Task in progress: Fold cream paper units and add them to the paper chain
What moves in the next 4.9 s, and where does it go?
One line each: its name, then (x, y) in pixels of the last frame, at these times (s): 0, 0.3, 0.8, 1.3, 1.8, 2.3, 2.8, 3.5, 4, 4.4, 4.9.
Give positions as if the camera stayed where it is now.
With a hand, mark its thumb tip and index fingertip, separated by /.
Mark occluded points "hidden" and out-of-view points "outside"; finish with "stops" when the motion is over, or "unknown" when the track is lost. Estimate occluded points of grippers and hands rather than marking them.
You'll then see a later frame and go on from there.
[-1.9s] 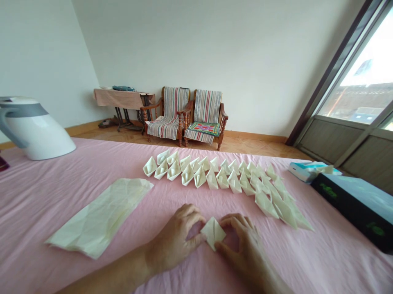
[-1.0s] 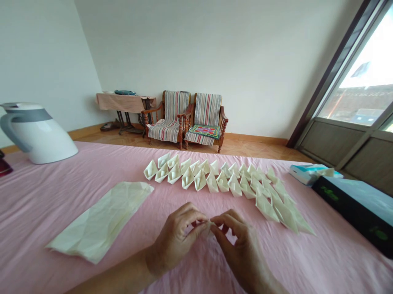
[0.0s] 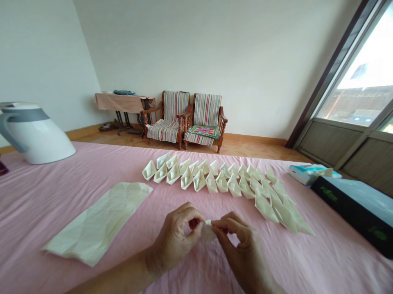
cream folded paper boat: (208, 230) (208, 231) (208, 231) (210, 222) (211, 213) (213, 219) (212, 227) (216, 225) (214, 224) (214, 222) (211, 226)
left hand: (199, 221)/(205, 228) (197, 223)/(201, 227) (202, 226)/(205, 230) (197, 218)/(195, 225) (193, 208)/(190, 216) (194, 212)/(190, 220) (189, 225)/(194, 223) (207, 237)/(217, 230) (208, 239)/(218, 232) (208, 243)/(215, 238) (205, 239)/(202, 251)
right hand: (215, 228)/(210, 234) (218, 227)/(213, 233) (218, 230)/(213, 238) (226, 224)/(223, 231) (231, 218)/(228, 223) (230, 223)/(232, 229) (233, 232)/(233, 234) (239, 227)/(232, 222) (234, 246)/(216, 236) (231, 248)/(211, 229) (225, 247)/(219, 234)

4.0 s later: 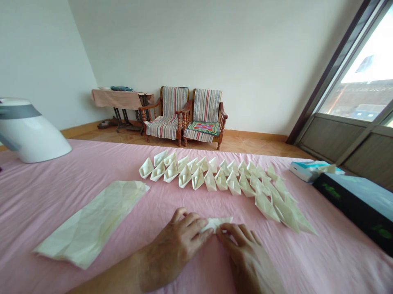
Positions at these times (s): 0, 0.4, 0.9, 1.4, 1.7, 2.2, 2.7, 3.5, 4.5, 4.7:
cream folded paper boat: (213, 224) (213, 222) (210, 226) (210, 225) (208, 226) (208, 222) (210, 227) (210, 235) stops
left hand: (206, 240)/(217, 233) (206, 244)/(214, 238) (203, 240)/(200, 252) (200, 238)/(205, 244) (201, 241)/(207, 243) (202, 242)/(205, 249) (200, 239)/(199, 248) (196, 227)/(197, 235) (203, 244)/(202, 247) (201, 241)/(202, 245)
right hand: (233, 246)/(214, 236) (230, 248)/(210, 230) (224, 248)/(218, 234) (228, 242)/(217, 226) (219, 240)/(208, 222) (219, 245)/(205, 230) (229, 243)/(219, 234) (227, 231)/(224, 229) (222, 246)/(218, 233) (225, 243)/(218, 234)

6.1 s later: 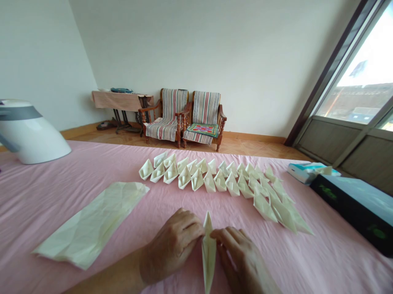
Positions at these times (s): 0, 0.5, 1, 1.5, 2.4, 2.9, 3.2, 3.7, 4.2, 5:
cream folded paper boat: (209, 248) (212, 248) (212, 248) (213, 248) (215, 244) (215, 244) (214, 243) (215, 242) (230, 224) (246, 203)
left hand: (201, 232)/(206, 241) (204, 241)/(205, 254) (205, 240)/(204, 252) (204, 241)/(207, 251) (205, 242)/(210, 250) (206, 241)/(209, 252) (204, 241)/(208, 252) (206, 245)/(209, 248) (201, 243)/(211, 236) (201, 242)/(216, 233)
right hand: (222, 244)/(211, 243) (220, 244)/(213, 253) (219, 243)/(214, 253) (223, 243)/(216, 253) (231, 242)/(222, 251) (227, 243)/(217, 252) (225, 242)/(216, 251) (223, 266)/(227, 263) unknown

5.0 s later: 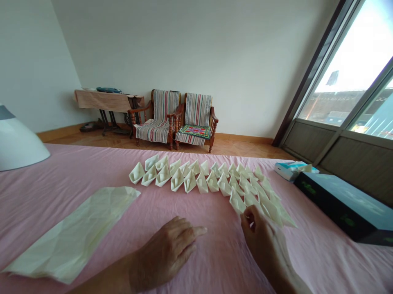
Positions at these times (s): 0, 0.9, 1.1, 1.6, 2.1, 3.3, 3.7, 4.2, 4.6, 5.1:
creased cream paper sheet: (80, 230) (80, 230) (80, 230) (80, 230) (80, 230) (80, 230) (92, 221) (92, 221) (95, 221) (127, 231)
left hand: (195, 244)/(209, 233) (198, 245)/(202, 253) (198, 245)/(202, 253) (194, 236)/(197, 242) (192, 239)/(196, 242) (100, 232)/(105, 207) (96, 226)/(105, 223) (86, 229)/(93, 232) (84, 227)/(87, 235) (135, 256)/(131, 274)
right hand: (245, 217)/(246, 223) (226, 233)/(224, 236) (227, 231)/(222, 227) (228, 226)/(223, 229) (220, 227)/(215, 224) (218, 225)/(216, 228) stops

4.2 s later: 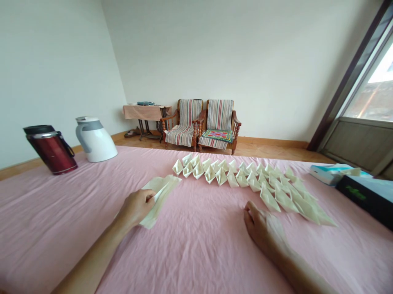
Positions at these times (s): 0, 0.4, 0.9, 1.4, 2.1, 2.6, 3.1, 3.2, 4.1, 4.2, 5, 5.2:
creased cream paper sheet: (157, 194) (158, 195) (180, 204) (189, 221) stops
stack of cream paper sheets: (154, 207) (154, 207) (154, 207) (154, 207) (159, 189) (160, 192) (163, 196) (163, 196) (161, 193) (162, 193) stops
left hand: (153, 199)/(156, 203) (153, 198)/(154, 203) (189, 219)/(188, 230) (176, 198)/(180, 194) (161, 194)/(158, 205) (158, 193)/(156, 202) (151, 194)/(164, 180) (151, 195)/(165, 182) (156, 192)/(162, 195) (158, 193)/(164, 194) (158, 194)/(167, 182) (157, 193)/(167, 180)

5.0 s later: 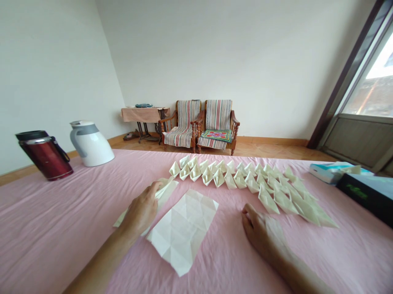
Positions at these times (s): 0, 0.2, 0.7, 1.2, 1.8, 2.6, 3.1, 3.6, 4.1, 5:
creased cream paper sheet: (185, 225) (185, 225) (190, 227) (194, 215) (221, 232) (223, 227) stops
stack of cream paper sheets: (160, 198) (159, 199) (150, 204) stops
left hand: (153, 199)/(163, 185) (152, 197)/(163, 183) (173, 263)/(190, 226) (181, 232)/(195, 234) (204, 261)/(221, 232) unknown
right hand: (247, 215)/(245, 219) (247, 215)/(244, 218) (246, 215)/(244, 219) (240, 228)/(234, 219) (241, 246)/(230, 236) (240, 238)/(236, 238) (240, 227)/(241, 211) (239, 232)/(235, 220) (240, 225)/(237, 216) (241, 224)/(240, 212)

